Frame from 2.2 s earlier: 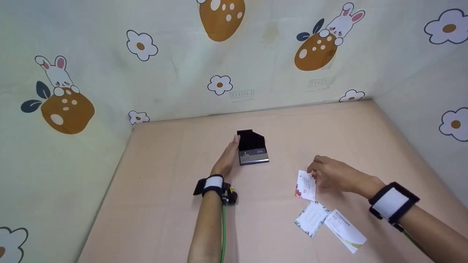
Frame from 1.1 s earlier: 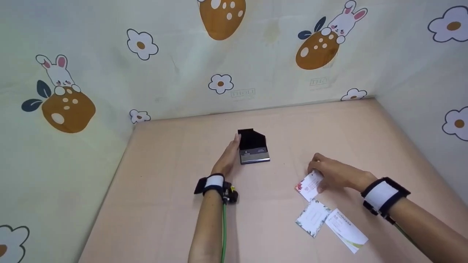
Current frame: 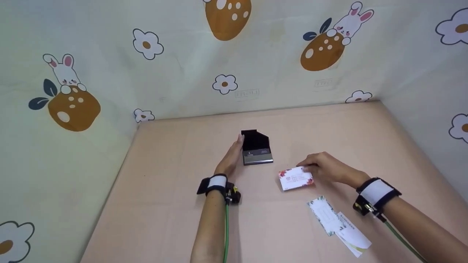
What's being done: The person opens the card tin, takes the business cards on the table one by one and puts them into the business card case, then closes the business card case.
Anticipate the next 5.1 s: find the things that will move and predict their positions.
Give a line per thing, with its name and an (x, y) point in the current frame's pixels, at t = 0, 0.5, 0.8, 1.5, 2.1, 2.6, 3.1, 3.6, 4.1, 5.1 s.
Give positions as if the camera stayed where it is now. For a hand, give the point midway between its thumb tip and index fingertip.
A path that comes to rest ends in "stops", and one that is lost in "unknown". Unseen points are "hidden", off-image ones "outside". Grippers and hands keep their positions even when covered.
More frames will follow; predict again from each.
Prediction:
business card with red flowers: (295, 178) (279, 159) (270, 154) (258, 147) (257, 147) (257, 150) stops
right hand: (298, 172) (285, 155) (275, 149) (262, 142) (261, 142) (260, 146) (260, 152) (260, 151) (286, 150) (314, 185)

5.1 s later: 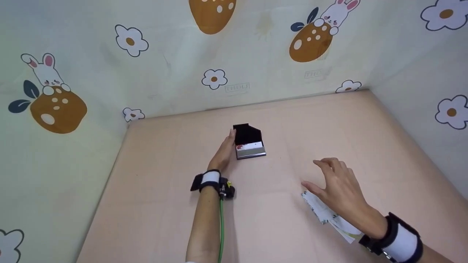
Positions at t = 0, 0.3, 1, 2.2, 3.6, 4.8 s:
business card with green leaf border: (318, 207) (318, 207) (318, 204) (317, 200) (290, 175) (261, 151)
right hand: (306, 176) (316, 185) (322, 208) (320, 208) (295, 173) (266, 147)

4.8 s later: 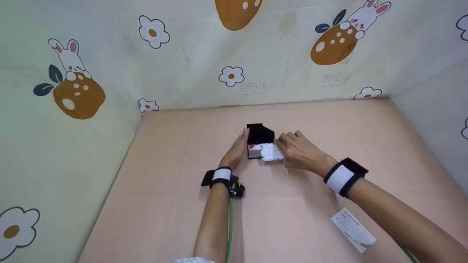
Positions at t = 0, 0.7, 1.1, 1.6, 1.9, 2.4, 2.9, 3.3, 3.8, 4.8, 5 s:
business card with green leaf border: (273, 152) (261, 141) (259, 141) (259, 141) (259, 141) (259, 143) (259, 144) (258, 146) stops
right hand: (279, 149) (265, 141) (263, 141) (263, 140) (262, 139) (264, 146) (264, 148) (264, 152) (265, 153) (270, 160) (277, 164)

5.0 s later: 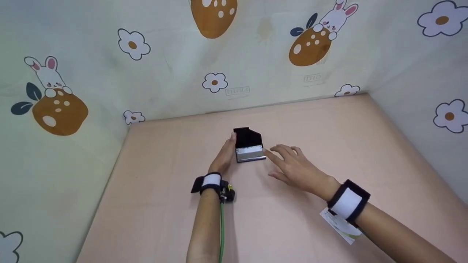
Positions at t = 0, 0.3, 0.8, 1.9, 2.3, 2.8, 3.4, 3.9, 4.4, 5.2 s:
business card with olive swoosh: (340, 227) (340, 227) (340, 227) (340, 227) (343, 224) (342, 222) (340, 221) (337, 218) (329, 204) (308, 177)
right hand: (264, 165) (274, 176) (297, 190) (332, 220) (336, 221) (338, 223) (337, 220) (334, 213) (329, 200) (308, 173)

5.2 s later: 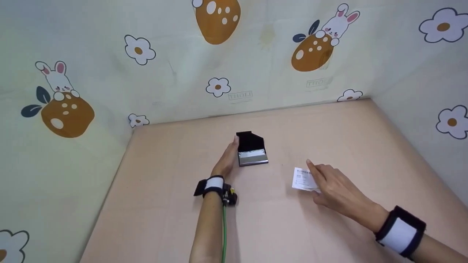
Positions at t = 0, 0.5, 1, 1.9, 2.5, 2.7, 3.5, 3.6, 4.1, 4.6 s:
business card with olive swoosh: (307, 180) (290, 170) (281, 162) (265, 155) (252, 153) (249, 153) stops
right hand: (309, 178) (292, 170) (283, 163) (267, 155) (256, 151) (253, 150) (250, 148) (250, 148) (249, 150) (249, 152)

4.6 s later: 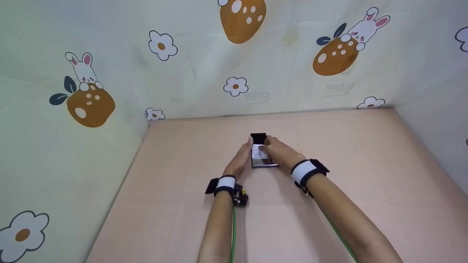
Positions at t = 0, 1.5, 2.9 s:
dark business card case: (262, 151) (264, 150) (267, 159)
left hand: (248, 141) (249, 141) (253, 156)
right hand: (262, 154) (270, 151) (280, 168)

